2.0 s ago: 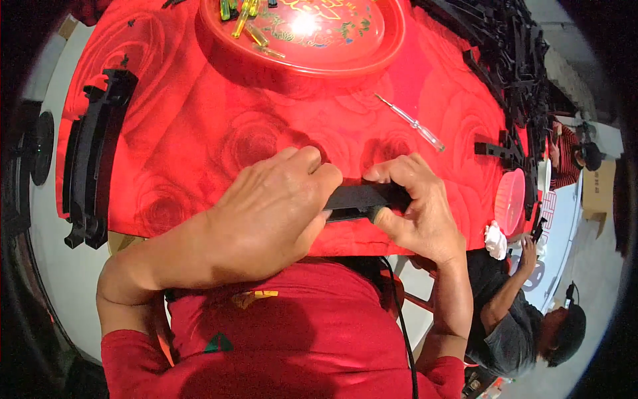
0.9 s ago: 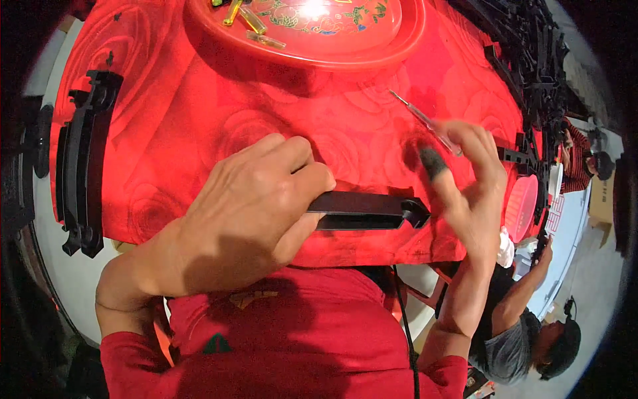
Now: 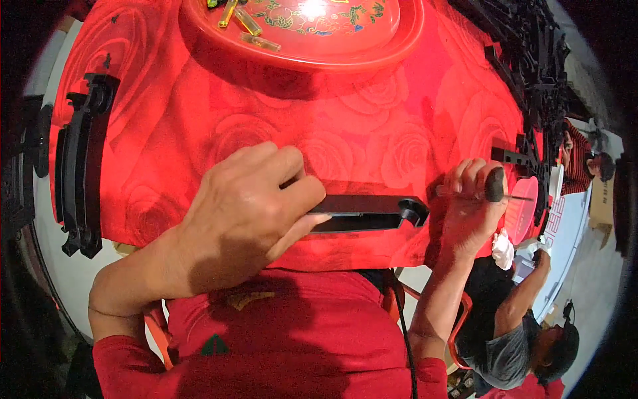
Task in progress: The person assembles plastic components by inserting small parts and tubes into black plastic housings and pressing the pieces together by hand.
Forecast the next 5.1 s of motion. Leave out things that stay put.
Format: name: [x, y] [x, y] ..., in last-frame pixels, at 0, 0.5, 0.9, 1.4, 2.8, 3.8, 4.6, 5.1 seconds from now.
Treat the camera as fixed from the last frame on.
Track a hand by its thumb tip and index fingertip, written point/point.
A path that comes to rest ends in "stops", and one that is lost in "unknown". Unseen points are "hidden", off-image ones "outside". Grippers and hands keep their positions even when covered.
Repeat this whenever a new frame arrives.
long black plastic housing: [337, 210] [335, 215] [340, 210] [339, 211] [345, 210] [331, 220] [326, 221] [336, 212]
clear-handled tester screwdriver: [478, 195] [451, 239] [447, 229] [441, 231] hidden hidden [410, 234] [438, 239]
left hand: [313, 223]/[313, 194] [325, 242]/[325, 192] [316, 235]/[331, 222] [322, 236]/[333, 230] [320, 241]/[342, 231] [301, 235]/[326, 202] [303, 232]/[328, 200] [312, 238]/[342, 234]
right hand: [501, 180]/[484, 180] [522, 238]/[456, 250] [506, 217]/[446, 240] [507, 220]/[440, 256] [449, 251]/[426, 260] [404, 286]/[406, 267] [443, 255]/[414, 265] [499, 245]/[438, 263]

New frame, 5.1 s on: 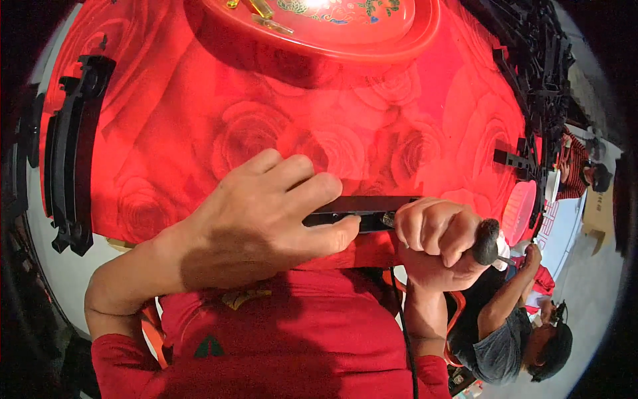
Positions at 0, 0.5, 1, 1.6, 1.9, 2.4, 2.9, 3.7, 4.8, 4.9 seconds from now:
long black plastic housing: [344, 208] [349, 207] [355, 209] [342, 199] [355, 218] [348, 222] [348, 219] [346, 211] [354, 213] [352, 213]
clear-handled tester screwdriver: [449, 239] [445, 235] [449, 244] [467, 231] [452, 228] [439, 236] [444, 236] [450, 235] hidden hidden
left hand: [318, 234]/[350, 231] [328, 234]/[352, 232] [326, 240]/[346, 233] [320, 227]/[350, 217] [312, 226]/[336, 209] [314, 231]/[341, 201] [312, 232]/[343, 201] [322, 236]/[351, 235] [312, 240]/[337, 238] [310, 239]/[335, 238]
right hand: [508, 247]/[446, 263] [500, 248]/[444, 258] [475, 251]/[436, 261] [453, 202]/[452, 184] [529, 239]/[470, 237] [499, 241]/[439, 268] [401, 277]/[421, 280] [526, 246]/[464, 266] [454, 117]/[454, 108] [444, 116]/[448, 106]

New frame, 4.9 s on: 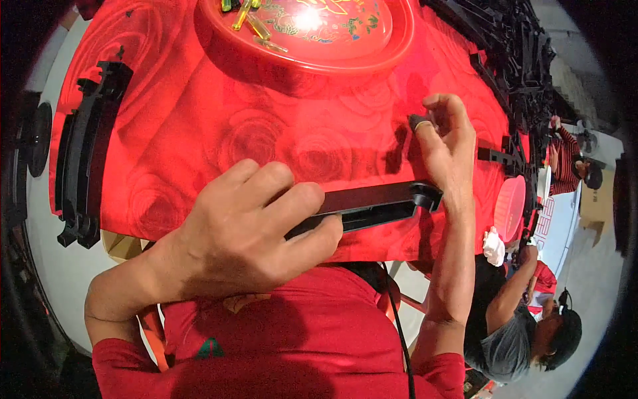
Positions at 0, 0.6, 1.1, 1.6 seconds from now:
long black plastic housing: [339, 204] [352, 225] [367, 239] [373, 237]
left hand: [303, 231]/[324, 227] [305, 251]/[331, 250] [316, 263]/[346, 264] [321, 262]/[350, 262]
right hand: [421, 117]/[425, 108] [412, 246]/[409, 186] [419, 262]/[406, 226] [414, 264]/[405, 232]

